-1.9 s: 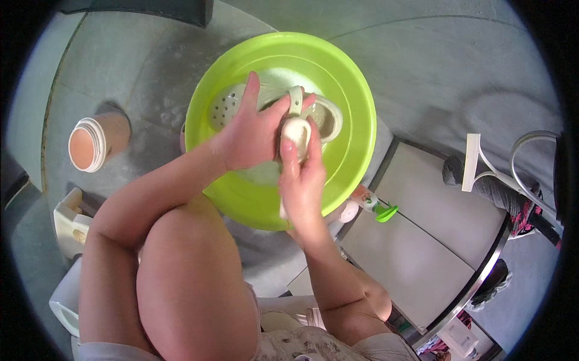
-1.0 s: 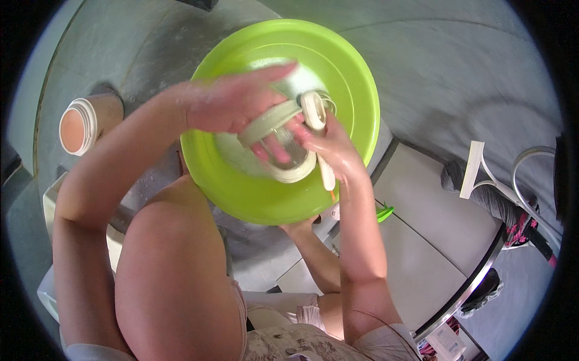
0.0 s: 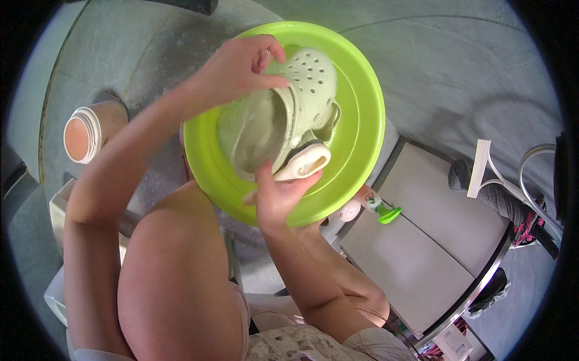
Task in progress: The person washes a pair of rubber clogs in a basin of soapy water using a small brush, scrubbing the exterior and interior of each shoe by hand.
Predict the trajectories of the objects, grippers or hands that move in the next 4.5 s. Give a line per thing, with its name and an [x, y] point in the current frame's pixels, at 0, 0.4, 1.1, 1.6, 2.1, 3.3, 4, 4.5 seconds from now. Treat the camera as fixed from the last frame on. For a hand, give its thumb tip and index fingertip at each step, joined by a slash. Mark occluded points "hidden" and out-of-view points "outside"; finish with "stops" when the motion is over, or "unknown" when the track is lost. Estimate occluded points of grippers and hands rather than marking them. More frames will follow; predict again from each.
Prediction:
pale green rubber clog: [286, 110] [272, 82] [270, 55] [274, 69] [273, 68] [261, 63] [259, 69] [226, 54]
small white scrub brush: [302, 163] [280, 158] [263, 140] [280, 110] [271, 124] [305, 123] [319, 110] [261, 138]
left hand: [278, 83]/[276, 69] [253, 50]/[287, 53] [252, 25]/[293, 33] [262, 39]/[302, 51] [269, 41]/[306, 58] [218, 12]/[310, 36] [186, 23]/[282, 42] [250, 92]/[252, 78]
right hand: [265, 165]/[314, 153] [243, 152]/[299, 144] [268, 133]/[267, 128] [274, 112]/[306, 70] [267, 131]/[297, 86] [291, 135]/[300, 116] [308, 116]/[319, 105] [261, 125]/[262, 123]

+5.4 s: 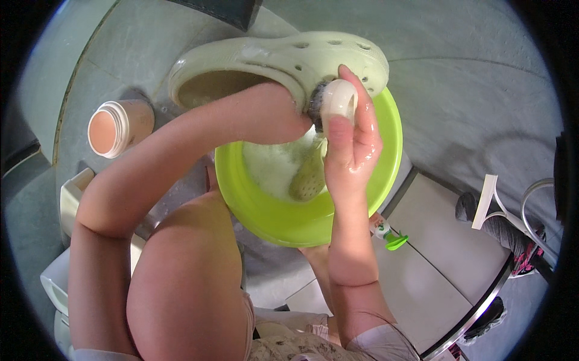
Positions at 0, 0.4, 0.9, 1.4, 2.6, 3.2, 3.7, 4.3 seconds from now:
pale green rubber clog: [280, 70] [271, 62] [255, 80] [262, 76] [282, 170] [288, 156] [308, 155] [276, 122]
small white scrub brush: [337, 104] [342, 103] [309, 97] [300, 154] [318, 126] [295, 150] [370, 112] [310, 124]
left hand: [303, 117]/[295, 114] [309, 118]/[302, 111] [283, 148]/[283, 144] [279, 140]/[264, 134] [285, 180]/[296, 167] [294, 172]/[302, 150] [296, 186]/[301, 175] [274, 120]/[278, 96]
right hand: [323, 115]/[345, 74] [350, 105]/[342, 76] [290, 112]/[317, 77] [287, 166]/[308, 135] [308, 138]/[326, 106] [295, 156]/[317, 119] [370, 110]/[366, 104] [284, 131]/[314, 109]

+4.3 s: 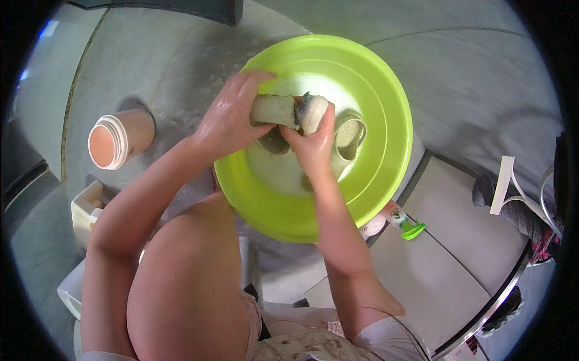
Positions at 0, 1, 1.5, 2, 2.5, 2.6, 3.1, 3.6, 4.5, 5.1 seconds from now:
pale green rubber clog: [274, 116] [265, 145] [277, 149] [278, 142] [279, 141] [274, 142] [263, 151] [266, 158] [270, 156] [282, 167]
small white scrub brush: [311, 114] [284, 139] [307, 135] [311, 112] [305, 99] [310, 120] [287, 151] [294, 151] [291, 121] [309, 151]
left hand: [271, 113]/[271, 88] [260, 141]/[272, 121] [255, 152]/[273, 128] [255, 142]/[274, 120] [266, 148]/[288, 117] [263, 151]/[284, 119] [263, 159]/[282, 130] [263, 164]/[284, 135] [260, 165]/[271, 138] [267, 173]/[287, 147]
right hand: [284, 124]/[313, 98] [286, 137]/[298, 132] [301, 134]/[308, 138] [310, 109]/[318, 117] [301, 107]/[307, 97] [305, 120]/[300, 108] [270, 167]/[285, 136] [279, 164]/[297, 144] [289, 132]/[290, 115] [297, 156]/[315, 146]

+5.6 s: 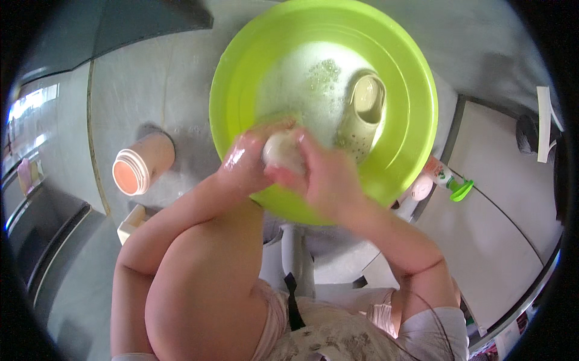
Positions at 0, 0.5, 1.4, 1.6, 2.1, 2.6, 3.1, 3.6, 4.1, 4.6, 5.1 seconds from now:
pale green rubber clog: [276, 149] [283, 142] [281, 132] [279, 133] [272, 134] [258, 132] [263, 118] [267, 123] [261, 143] [259, 143] [270, 150]
small white scrub brush: [284, 153] [295, 94] [272, 145] [269, 146] [325, 82] [285, 109] [275, 122] [325, 82] [282, 117] [274, 128] [290, 125]
left hand: [279, 160]/[288, 127] [270, 164]/[279, 120] [263, 166]/[260, 118] [261, 165]/[256, 119] [249, 155]/[259, 113] [241, 141]/[251, 111] [243, 138]/[241, 107] [237, 140]/[238, 107] [234, 157]/[248, 126] [235, 160]/[247, 127] [246, 165]/[261, 137]
right hand: [280, 156]/[302, 133] [299, 94]/[309, 100] [266, 155]/[279, 142] [269, 151]/[278, 140] [316, 82]/[334, 89] [268, 121]/[280, 119] [262, 126]/[277, 123] [317, 81]/[331, 93] [281, 125]/[286, 117] [275, 129]/[278, 128] [283, 130]/[298, 134]

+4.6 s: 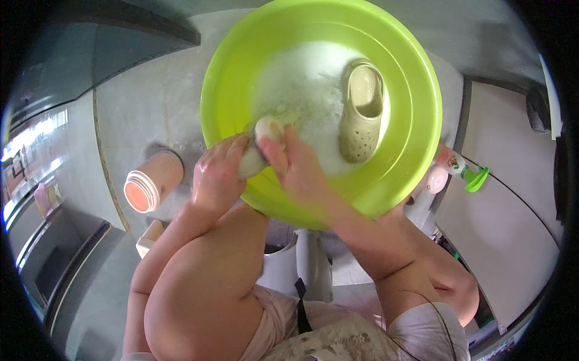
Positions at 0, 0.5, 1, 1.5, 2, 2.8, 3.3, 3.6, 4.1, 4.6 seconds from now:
pale green rubber clog: [258, 149] [269, 155] [266, 157] [272, 146] [259, 154] [275, 148] [270, 132] [286, 129] [284, 83] [272, 81]
small white scrub brush: [270, 133] [287, 128] [286, 135] [303, 108] [278, 128] [292, 121] [309, 140] [331, 122] [317, 101] [266, 76]
left hand: [236, 168]/[243, 135] [247, 172]/[257, 143] [247, 170]/[255, 143] [249, 171]/[260, 141] [244, 175]/[251, 140] [252, 169]/[262, 144] [259, 154]/[235, 105] [283, 167]/[279, 112] [303, 97]/[273, 75] [291, 84]/[274, 69]
right hand: [269, 134]/[276, 132] [278, 134]/[298, 136] [275, 140]/[295, 130] [296, 104]/[313, 102] [275, 134]/[290, 130] [289, 122]/[301, 123] [289, 146]/[308, 131] [310, 126]/[324, 117] [313, 101]/[329, 97] [262, 85]/[286, 66]

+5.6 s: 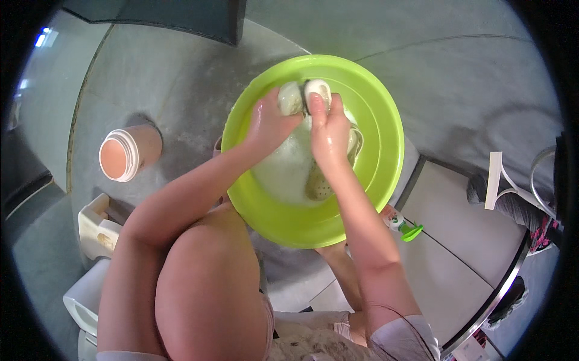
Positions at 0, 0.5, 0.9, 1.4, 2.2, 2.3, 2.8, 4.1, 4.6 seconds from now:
pale green rubber clog: [290, 99] [285, 115] [291, 137] [285, 168] [283, 163] [282, 161] [286, 162] [268, 151] [267, 149]
small white scrub brush: [317, 96] [324, 119] [326, 133] [316, 177] [299, 190] [285, 187] [303, 194] [298, 156] [289, 171]
left hand: [303, 117]/[289, 97] [296, 134]/[281, 112] [303, 152]/[290, 130] [288, 199]/[289, 184] [296, 204]/[298, 182] [297, 203]/[301, 182] [292, 204]/[295, 183] [270, 179]/[263, 164] [264, 181]/[259, 167]
right hand: [303, 103]/[316, 104] [319, 116]/[328, 124] [321, 134]/[322, 127] [304, 180]/[318, 176] [289, 203]/[308, 179] [285, 202]/[306, 180] [291, 206]/[313, 184] [278, 172]/[294, 167] [272, 182]/[292, 155]

